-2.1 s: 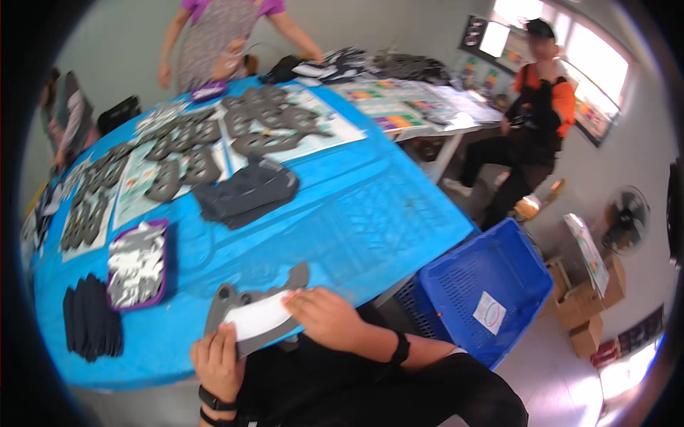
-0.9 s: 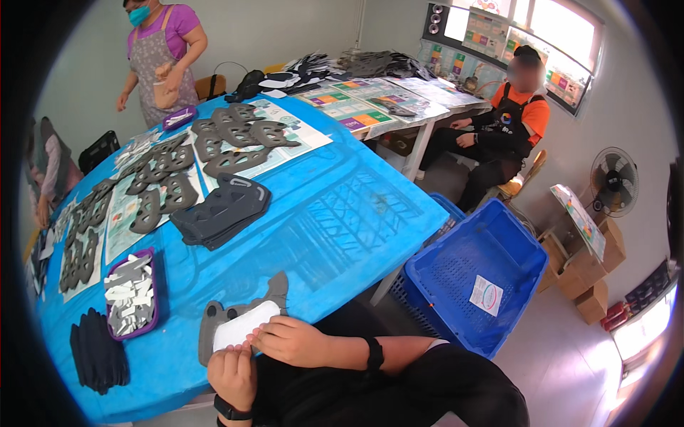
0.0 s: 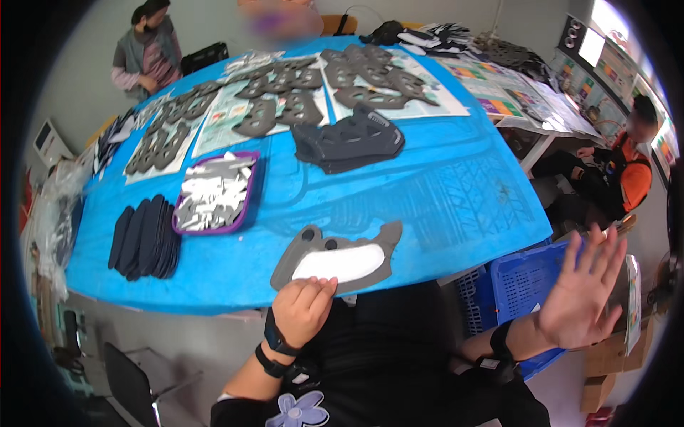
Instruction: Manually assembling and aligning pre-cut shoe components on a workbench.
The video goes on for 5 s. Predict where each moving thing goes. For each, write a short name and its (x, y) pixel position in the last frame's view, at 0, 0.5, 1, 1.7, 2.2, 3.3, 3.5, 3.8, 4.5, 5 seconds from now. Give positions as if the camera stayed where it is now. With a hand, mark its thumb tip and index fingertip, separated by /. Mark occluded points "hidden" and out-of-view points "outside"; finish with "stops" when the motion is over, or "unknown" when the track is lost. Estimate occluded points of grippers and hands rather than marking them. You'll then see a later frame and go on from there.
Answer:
dark shoe panel with white backing patch: (338, 262) (334, 264) (324, 266) (324, 251) (323, 251) (320, 266) (324, 264) (324, 262) (315, 266) (361, 289)
left hand: (322, 289)/(323, 288) (323, 295)/(329, 285) (319, 293)/(322, 283) (307, 289)/(314, 257) (302, 289)/(309, 259) (275, 295)/(278, 286) (289, 295)/(294, 286) (305, 293)/(307, 286) (276, 304)/(261, 267) (326, 334)/(303, 297)
right hand: (591, 280)/(588, 207) (431, 404)/(404, 392) (358, 285)/(370, 244) (328, 280)/(321, 254) (330, 281)/(323, 256) (371, 277)/(364, 260) (358, 287)/(350, 269) (340, 295)/(333, 278) (339, 299)/(339, 266) (377, 296)/(361, 280)

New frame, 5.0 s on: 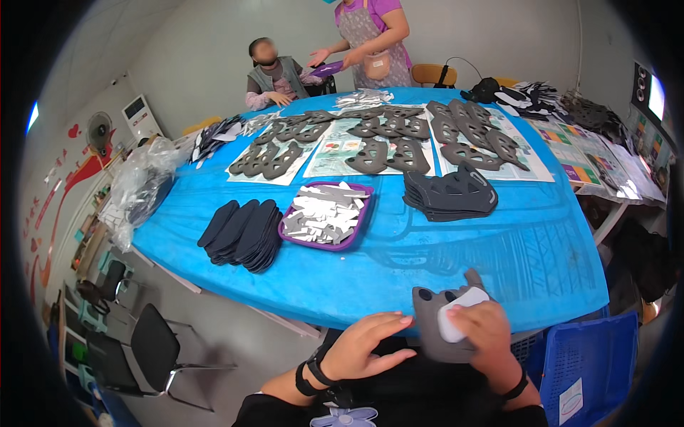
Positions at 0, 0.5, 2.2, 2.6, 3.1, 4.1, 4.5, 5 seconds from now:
dark shoe panel with white backing patch: (449, 320) (448, 297) (420, 343) (416, 337) (432, 317) (419, 304) (429, 308) (428, 315)
left hand: (405, 351)/(405, 311) (414, 320)/(413, 295) (396, 331)/(391, 329) (393, 326)/(385, 326) (390, 322)/(388, 294) (389, 325)/(384, 296) (403, 334)/(399, 299) (404, 335)/(400, 300)
right hand: (459, 330)/(452, 312) (479, 307)/(468, 278) (443, 341)/(445, 331) (441, 347)/(444, 335) (466, 323)/(468, 304) (439, 321)/(446, 288) (424, 331)/(427, 304) (418, 337)/(422, 314)

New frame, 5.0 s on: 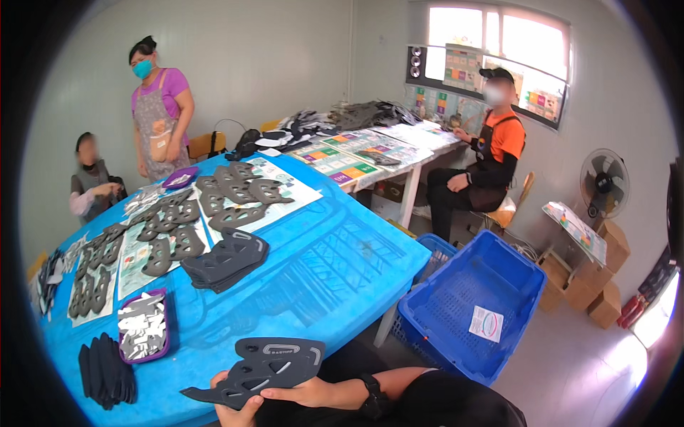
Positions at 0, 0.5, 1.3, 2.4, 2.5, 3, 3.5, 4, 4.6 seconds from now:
dark shoe panel with white backing patch: (262, 370) (265, 344) (284, 328) (270, 372) (274, 373) (322, 328) (284, 350) (274, 364) (269, 362)
left hand: (259, 396)/(234, 371) (243, 364)/(232, 341) (256, 387)/(238, 368) (247, 415)/(245, 413) (241, 418)/(241, 414) unknown
right hand: (266, 391)/(255, 373) (267, 355)/(251, 359) (313, 329)/(311, 327) (287, 382)/(270, 364) (284, 380)/(268, 363) (323, 342)/(319, 321) (290, 368)/(277, 351) (297, 370)/(285, 349) (303, 358)/(292, 334)

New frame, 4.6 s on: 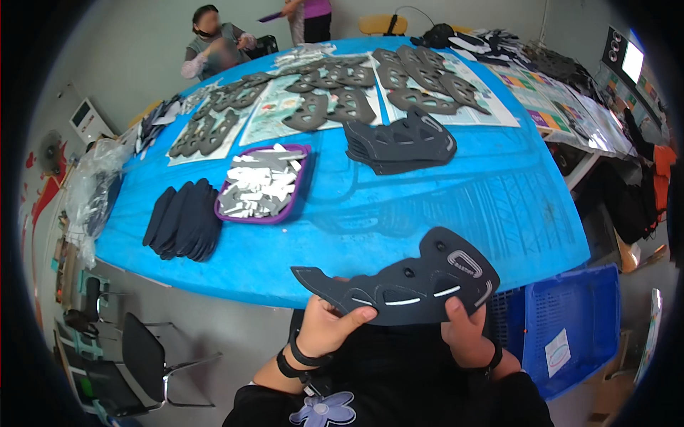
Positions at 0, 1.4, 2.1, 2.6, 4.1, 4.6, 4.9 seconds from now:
dark shoe panel with white backing patch: (408, 288) (515, 101) (400, 140) (405, 140) (435, 124) stops
stack of dark shoe panels: (401, 144) (401, 144) (401, 144) (401, 144) (427, 148) stops
left hand: (373, 310)/(366, 290) (335, 150)/(331, 127) (355, 182)/(348, 164) (377, 165)/(370, 134) (420, 174)/(411, 122) (419, 173)/(414, 127) (419, 170)/(410, 129)
right hand: (446, 302)/(450, 268) (544, 131)/(544, 121) (432, 144)/(452, 136) (429, 149)/(446, 137) (424, 175)/(443, 115) (424, 172)/(437, 117) (429, 169)/(440, 117)

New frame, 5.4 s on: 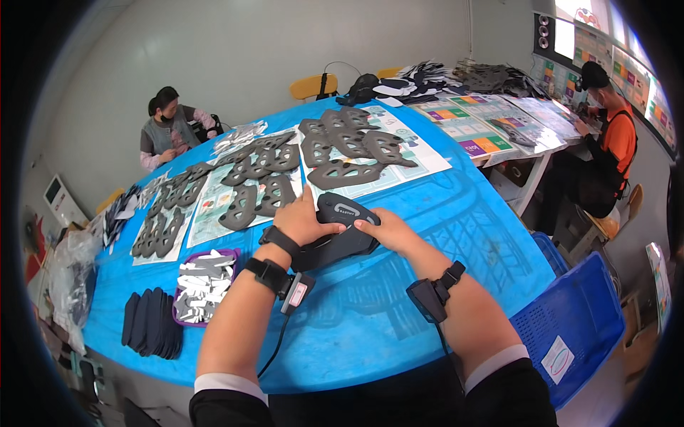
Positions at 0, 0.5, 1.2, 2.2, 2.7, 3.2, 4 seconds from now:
dark shoe panel with white backing patch: (338, 224) (312, 231) stops
stack of dark shoe panels: (340, 243) (312, 247) stops
gray shoe panel with cutouts: (387, 148) (387, 148) (387, 148) (388, 144) (408, 128) (456, 288) (421, 298)
left hand: (335, 228)/(314, 193) (344, 324)/(350, 293) (306, 299)/(305, 293) (315, 301)/(314, 298) (305, 295)/(303, 292) (301, 287)/(300, 285) (297, 288)/(297, 285)
right hand: (352, 227)/(361, 216) (350, 217)/(359, 206) (424, 155)/(427, 141) (425, 170)/(421, 152) (454, 151)/(449, 121) (506, 237)/(513, 232) (402, 339)/(406, 321)

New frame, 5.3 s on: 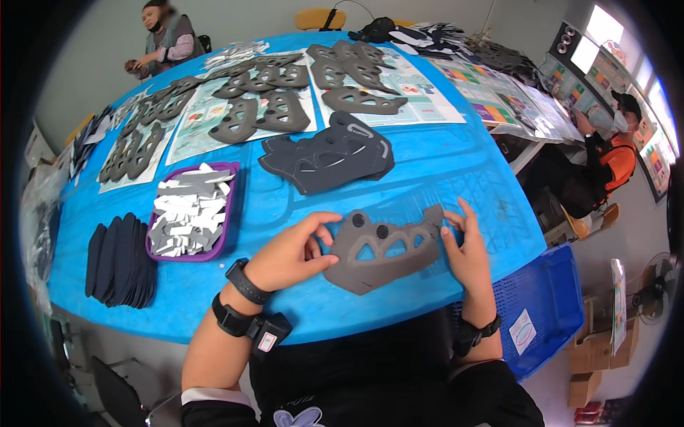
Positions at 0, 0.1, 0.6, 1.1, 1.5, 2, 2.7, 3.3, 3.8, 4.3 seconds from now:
gray shoe panel with cutouts: (383, 251) (379, 250) (366, 255) (366, 254) (360, 252) stops
left hand: (335, 259)/(338, 221) (328, 253)/(331, 217) (312, 234)/(314, 229) (308, 234)/(301, 232) (303, 227)/(294, 224) (294, 225)/(292, 224) (278, 234)/(294, 228) (282, 236)/(294, 231) (291, 223)/(292, 219) (289, 221)/(292, 216)
right hand: (443, 230)/(459, 200) (443, 230)/(457, 202) (442, 238)/(441, 229) (436, 239)/(435, 231) (435, 238)/(432, 230) stops

